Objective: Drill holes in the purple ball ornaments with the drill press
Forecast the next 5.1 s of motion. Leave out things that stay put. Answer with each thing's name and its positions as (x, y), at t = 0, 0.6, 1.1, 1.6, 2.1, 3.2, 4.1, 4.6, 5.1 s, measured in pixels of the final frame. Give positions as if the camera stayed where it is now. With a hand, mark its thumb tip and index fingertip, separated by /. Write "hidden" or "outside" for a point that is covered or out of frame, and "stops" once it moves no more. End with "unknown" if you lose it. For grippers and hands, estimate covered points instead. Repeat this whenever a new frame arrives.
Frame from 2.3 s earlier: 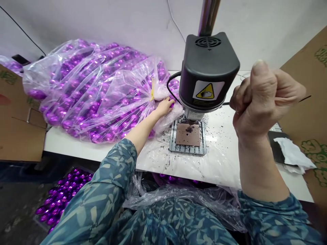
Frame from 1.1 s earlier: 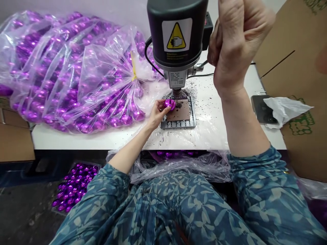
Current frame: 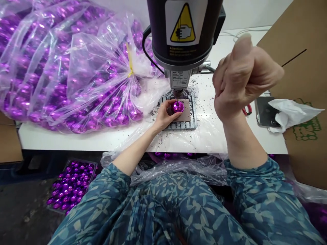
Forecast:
shiny purple ball ornament: (178, 107) (178, 107) (176, 107) (159, 159) hidden hidden hidden hidden hidden
shiny purple ball ornament: hidden hidden hidden hidden hidden (160, 107) (176, 107) stops
metal drill press lever: (210, 69) (208, 74) (209, 61) (211, 52) (213, 51) (215, 55) (219, 57) (216, 59) (211, 70)
left hand: (181, 113)/(176, 102) (182, 113)/(176, 102) (181, 113)/(173, 103) (167, 170)/(169, 164) (147, 91)/(154, 90) (157, 102)/(162, 104) (178, 113)/(175, 101) (182, 114)/(176, 102) (182, 114)/(176, 102)
right hand: (244, 46)/(229, 84) (220, 87)/(219, 102) unknown

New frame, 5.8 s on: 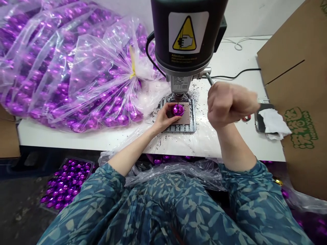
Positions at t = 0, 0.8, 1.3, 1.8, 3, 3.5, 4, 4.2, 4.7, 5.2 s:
shiny purple ball ornament: hidden hidden hidden (157, 83) (170, 106) (176, 108) (164, 106) stops
metal drill press lever: (211, 80) (209, 64) (211, 58) (213, 58) (213, 70) (213, 70) (212, 68) (211, 68) (211, 62) (212, 62)
left hand: (182, 117)/(176, 105) (157, 141)/(160, 139) unknown

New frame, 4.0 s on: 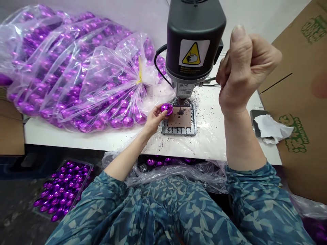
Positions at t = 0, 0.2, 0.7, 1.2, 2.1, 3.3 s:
shiny purple ball ornament: (167, 110) (166, 111) (167, 110) (166, 110) (175, 110) (180, 114)
left hand: (168, 111)/(165, 105) (165, 109)/(165, 107) (165, 107)/(166, 107) (164, 107)/(164, 106) (176, 113)/(172, 106) (183, 120)/(178, 109)
right hand: (249, 29)/(230, 73) (270, 15)/(232, 64) (248, 0)/(242, 45) (250, 1)/(246, 45) (251, 5)/(243, 41) (248, 33)/(220, 64)

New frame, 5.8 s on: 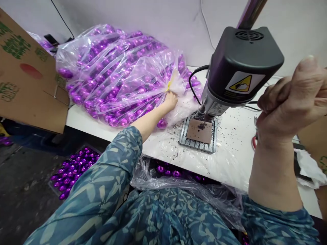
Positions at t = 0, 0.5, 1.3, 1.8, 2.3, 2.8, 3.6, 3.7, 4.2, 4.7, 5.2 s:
shiny purple ball ornament: hidden (178, 103) (194, 124) (198, 127) (200, 129) (200, 129) (194, 133) (189, 147) hidden hidden hidden
shiny purple ball ornament: hidden hidden (174, 106) (174, 106) (174, 106) (174, 106) (174, 106) (174, 106) (174, 106) (175, 100) (180, 111)
metal drill press lever: (253, 102) (254, 104) (254, 108) (254, 109) (253, 111) (246, 113) (252, 108) (253, 107) (252, 105) (258, 104) (255, 106)
left hand: (184, 101)/(184, 98) (178, 100)/(181, 97) (195, 126)/(192, 119) (198, 133)/(197, 121) (202, 136)/(200, 124) (203, 137)/(199, 124) (200, 140)/(194, 128) (194, 155)/(190, 143) (179, 135)/(182, 135) (176, 105)/(177, 101) (175, 102)/(178, 105)
right hand: (316, 60)/(278, 105) (312, 63)/(275, 103) (314, 72)/(277, 99) (311, 79)/(271, 95) (307, 85)/(268, 101) (278, 118)/(257, 132) outside/(284, 94) outside/(277, 92) (312, 64)/(281, 91) outside/(279, 96) outside/(280, 95)

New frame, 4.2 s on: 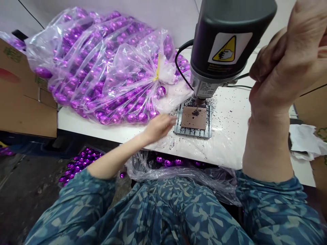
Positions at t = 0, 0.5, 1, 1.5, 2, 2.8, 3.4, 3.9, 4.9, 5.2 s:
shiny purple ball ornament: (161, 91) (166, 88) (170, 98) (178, 106) (191, 111) (196, 114) stops
metal drill press lever: (243, 76) (249, 72) (246, 76) (248, 77) (248, 78) (247, 79) (241, 84) (241, 83) (236, 91) (235, 93)
left hand: (173, 124)/(177, 124) (169, 93)/(169, 88) (164, 88)/(169, 92) (178, 105)/(174, 100) (191, 114)/(185, 107) (198, 122)/(194, 110) stops
right hand: outside/(277, 53) outside/(274, 60) unknown

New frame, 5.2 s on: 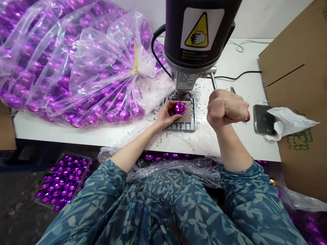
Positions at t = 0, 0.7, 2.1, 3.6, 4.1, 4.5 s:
shiny purple ball ornament: (180, 108) (156, 161) hidden hidden hidden hidden
shiny purple ball ornament: hidden hidden (146, 78) (176, 105) (180, 108) (180, 108)
metal drill press lever: (214, 82) (219, 64) (224, 60) (220, 67) (219, 68) hidden
left hand: (183, 116)/(177, 104) (161, 167)/(160, 156) (144, 73)/(146, 73) (177, 109)/(172, 101) (182, 115)/(179, 102) (182, 115)/(178, 103)

